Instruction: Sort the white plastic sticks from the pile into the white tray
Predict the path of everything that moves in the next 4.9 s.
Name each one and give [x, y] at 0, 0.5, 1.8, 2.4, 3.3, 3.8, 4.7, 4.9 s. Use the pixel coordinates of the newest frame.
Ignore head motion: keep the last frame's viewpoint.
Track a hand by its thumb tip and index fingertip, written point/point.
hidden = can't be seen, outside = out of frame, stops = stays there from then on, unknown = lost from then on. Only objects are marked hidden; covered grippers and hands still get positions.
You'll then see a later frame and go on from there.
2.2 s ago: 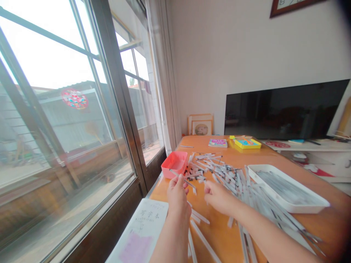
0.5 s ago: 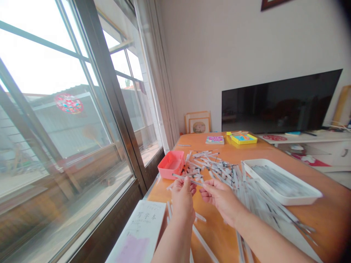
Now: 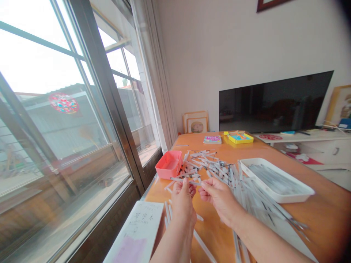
pile of white plastic pen barrels: [217, 173] [217, 173] [217, 173] [217, 173] [220, 190] [220, 180] [227, 184] [224, 181]
right hand: [202, 183]/[203, 188] [200, 182]/[201, 188] [269, 161]/[280, 160] [253, 157]/[256, 155] [194, 233]/[193, 219] [203, 206]/[200, 204] [243, 171]/[241, 172] [245, 197]/[245, 196]

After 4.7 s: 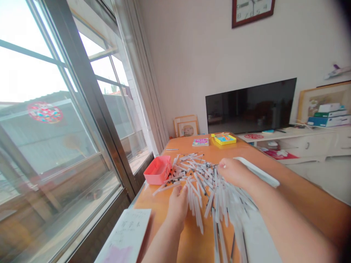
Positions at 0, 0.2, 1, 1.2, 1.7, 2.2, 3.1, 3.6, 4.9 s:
pile of white plastic pen barrels: [204, 185] [203, 182] [197, 181] [196, 178] [186, 178] [193, 176] [192, 177] [191, 177] [189, 176]
left hand: [187, 186]/[186, 188] [196, 194]/[190, 188] unknown
right hand: [221, 172]/[220, 172] [224, 195]/[225, 194] [215, 195]/[212, 188] [209, 190]/[208, 183] [196, 179]/[196, 175] [218, 207]/[216, 205] [208, 205]/[207, 208] [208, 193]/[207, 194] [209, 193]/[198, 188]

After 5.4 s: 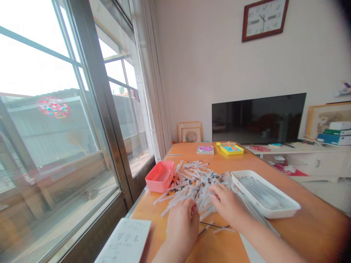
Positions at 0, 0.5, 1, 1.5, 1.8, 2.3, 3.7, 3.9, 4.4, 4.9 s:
translucent white pen barrel: hidden hidden [190, 190] [185, 199] [185, 197] [191, 193] hidden [207, 199] [201, 195] [198, 193]
black ink refill: [214, 226] [214, 226] [214, 226] [207, 224] [208, 209] [221, 176] hidden hidden hidden hidden
left hand: [194, 211]/[198, 212] [199, 210]/[199, 201] [191, 199]/[192, 202] [189, 195]/[189, 200] [189, 195]/[189, 198] [197, 199]/[196, 204] unknown
right hand: [215, 196]/[210, 194] [213, 187]/[212, 188] [220, 213]/[219, 213] [222, 224]/[220, 227] [219, 213]/[219, 216] [224, 177]/[218, 175] [214, 183]/[214, 169] [213, 185]/[208, 177] [225, 192]/[223, 193] [222, 195]/[222, 198]

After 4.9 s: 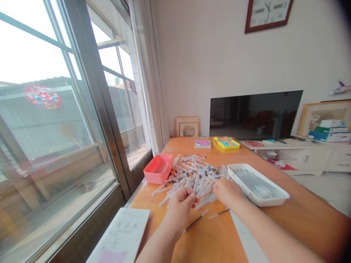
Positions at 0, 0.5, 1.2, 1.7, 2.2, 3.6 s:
translucent white pen barrel: [196, 184] [194, 184] [196, 185] [196, 185] [195, 184] [205, 188]
left hand: [196, 195]/[195, 198] [195, 195]/[194, 197] [197, 195]/[196, 198] [198, 193]/[196, 198] [199, 193]/[198, 197] [203, 199]/[202, 201]

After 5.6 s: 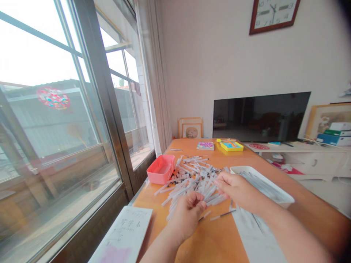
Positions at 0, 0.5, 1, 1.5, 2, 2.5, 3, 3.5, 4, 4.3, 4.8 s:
translucent white pen barrel: [210, 192] [209, 192] [209, 192] [207, 192] [202, 182] [193, 187] [194, 188] [196, 189] [209, 179] [224, 177] [231, 176]
right hand: [216, 180]/[221, 190] [216, 180]/[219, 188] [217, 178]/[220, 190] [214, 177]/[217, 188] [212, 175]/[210, 178] [199, 190]/[198, 193] [203, 186]/[201, 200] [203, 188]/[204, 200] [216, 179]/[218, 181] [230, 174]/[232, 177] [234, 172]/[238, 178]

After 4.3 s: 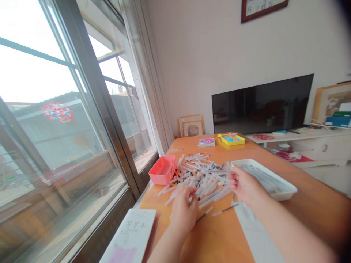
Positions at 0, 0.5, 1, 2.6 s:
translucent white pen barrel: [224, 172] [230, 171] [229, 170] [206, 173]
left hand: [197, 197]/[198, 194] [213, 194]/[216, 194] [214, 185]/[213, 190] [189, 184]/[189, 185]
right hand: [229, 169]/[232, 172] [233, 167]/[238, 172] [233, 167]/[237, 173] [217, 174]/[217, 176]

